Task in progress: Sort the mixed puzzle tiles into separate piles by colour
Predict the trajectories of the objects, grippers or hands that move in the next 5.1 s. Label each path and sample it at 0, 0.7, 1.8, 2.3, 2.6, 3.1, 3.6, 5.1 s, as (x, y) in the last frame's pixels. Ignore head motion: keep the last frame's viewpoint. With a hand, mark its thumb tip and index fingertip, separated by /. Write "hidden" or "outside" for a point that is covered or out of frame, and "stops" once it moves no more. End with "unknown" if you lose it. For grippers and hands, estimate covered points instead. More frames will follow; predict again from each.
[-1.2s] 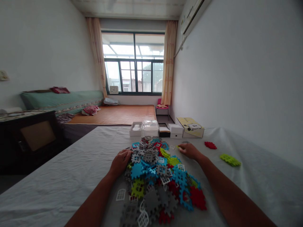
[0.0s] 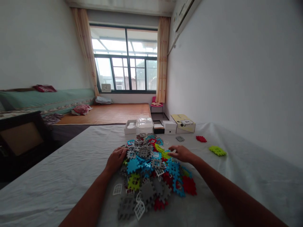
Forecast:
lime green puzzle tile: (167, 154) (179, 158) (214, 149) (214, 149) hidden hidden hidden hidden
lime green puzzle tile: hidden hidden (183, 164) (182, 164) (205, 142) (213, 150) (213, 150) hidden
blue open frame tile: hidden (170, 153) (170, 153) (170, 153) (170, 153) (170, 153) (173, 154) (203, 160)
lime green puzzle tile: hidden hidden hidden hidden hidden (175, 167) (175, 167) (214, 150)
left hand: (127, 150)/(129, 151) (127, 150)/(130, 151) (123, 149)/(126, 150) (120, 148)/(122, 148) (121, 149)/(123, 149) stops
right hand: (170, 154)/(169, 152) (186, 157)/(179, 150) (215, 148)/(219, 146) (189, 170)/(181, 158) (204, 146)/(205, 143) (190, 148)/(187, 144) (177, 159)/(176, 156) (212, 151)/(212, 146)

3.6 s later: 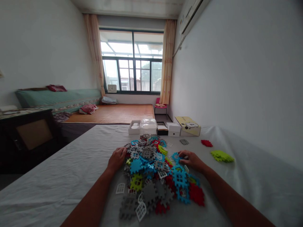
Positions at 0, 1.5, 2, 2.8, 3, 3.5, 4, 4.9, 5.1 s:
blue open frame tile: (176, 156) (208, 163) stops
blue open frame tile: (178, 162) (178, 162) (178, 162) (178, 158) (203, 153) (212, 160) (217, 163) stops
lime green puzzle tile: (179, 169) (219, 154) (233, 157) (233, 157) (233, 157) (233, 157) (233, 157) hidden hidden
blue lattice square tile: (181, 178) (181, 178) (181, 178) (181, 178) (181, 178) (181, 178) (180, 177) (196, 215) (196, 215)
blue open frame tile: hidden hidden hidden hidden hidden hidden hidden (178, 160) (188, 151)
right hand: (180, 161)/(179, 158) (217, 156)/(218, 151) (205, 153)/(205, 148) (179, 160)/(178, 153) (201, 157)/(198, 150) (209, 161)/(209, 157) (188, 187)/(175, 166) (182, 159)/(179, 160) (189, 154)/(186, 151)

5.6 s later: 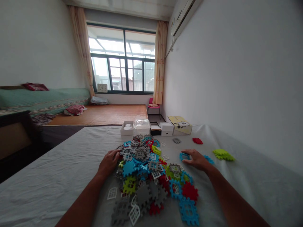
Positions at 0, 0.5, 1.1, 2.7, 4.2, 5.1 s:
blue open frame tile: (185, 157) (195, 158) (208, 160) (208, 160) hidden hidden
blue puzzle tile: (187, 178) (187, 178) (187, 178) hidden (211, 159) hidden
blue open frame tile: (176, 189) (176, 189) (176, 189) (176, 189) (188, 161) (208, 159)
right hand: (185, 160)/(183, 152) (193, 155)/(193, 151) (183, 170)/(182, 167) unknown

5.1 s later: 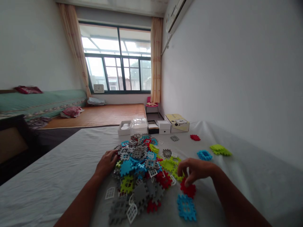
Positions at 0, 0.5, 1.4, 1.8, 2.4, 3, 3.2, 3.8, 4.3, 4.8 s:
grey lattice tile: (167, 153) (167, 153) (167, 153) (167, 153) (167, 153) (167, 153) (167, 153) (162, 153) (176, 142) (174, 136)
lime green open frame tile: (178, 173) (178, 160) (225, 143) (227, 153) stops
solid red square tile: (188, 188) (181, 176) stops
white window piece: (174, 154) (174, 154) (174, 154) (174, 154) (170, 156) (172, 144) (173, 145) (174, 148) stops
right hand: (188, 184)/(182, 174) (176, 162)/(176, 160) (231, 145)/(231, 145) (229, 151)/(235, 145) (171, 158)/(171, 153) (173, 144)/(172, 144) (174, 144)/(174, 145) (164, 156)/(161, 153) (179, 138)/(179, 138) (168, 149)/(167, 147)

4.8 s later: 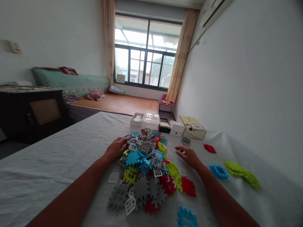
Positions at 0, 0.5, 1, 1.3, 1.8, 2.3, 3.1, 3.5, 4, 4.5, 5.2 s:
white window piece: (170, 156) (171, 155) (185, 155) hidden hidden hidden hidden hidden hidden hidden hidden
white window piece: (183, 172) (183, 172) (183, 172) (182, 170) (185, 151) hidden hidden hidden (183, 154) stops
lime green puzzle tile: (173, 170) (173, 170) (173, 170) (173, 170) (173, 170) (173, 170) (174, 168) (186, 155) (234, 168) stops
right hand: (177, 152)/(175, 149) (172, 157)/(170, 154) (186, 150)/(184, 150) (185, 176)/(180, 168) (182, 149)/(180, 147) (173, 153)/(171, 150) (178, 177)/(175, 162) (188, 152)/(185, 149) (231, 165)/(230, 163) (214, 170)/(211, 167) (202, 175)/(197, 166)

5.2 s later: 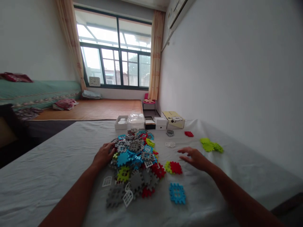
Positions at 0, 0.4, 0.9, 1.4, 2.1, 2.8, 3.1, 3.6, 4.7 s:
blue lattice square tile: (177, 193) (177, 193) (177, 193) (177, 193) (177, 193) (176, 193) (192, 155) (196, 154) (189, 150)
solid red square tile: (176, 168) (177, 156) (187, 132) stops
lime green lattice tile: (169, 167) (169, 167) (169, 167) (169, 165) (209, 144) stops
right hand: (184, 156)/(180, 150) (177, 161)/(174, 156) (186, 133)/(189, 132) (172, 162)/(169, 156) (208, 143)/(212, 140) (184, 211)/(168, 187) (190, 161)/(188, 151) (193, 157)/(194, 146) (144, 165)/(142, 154)

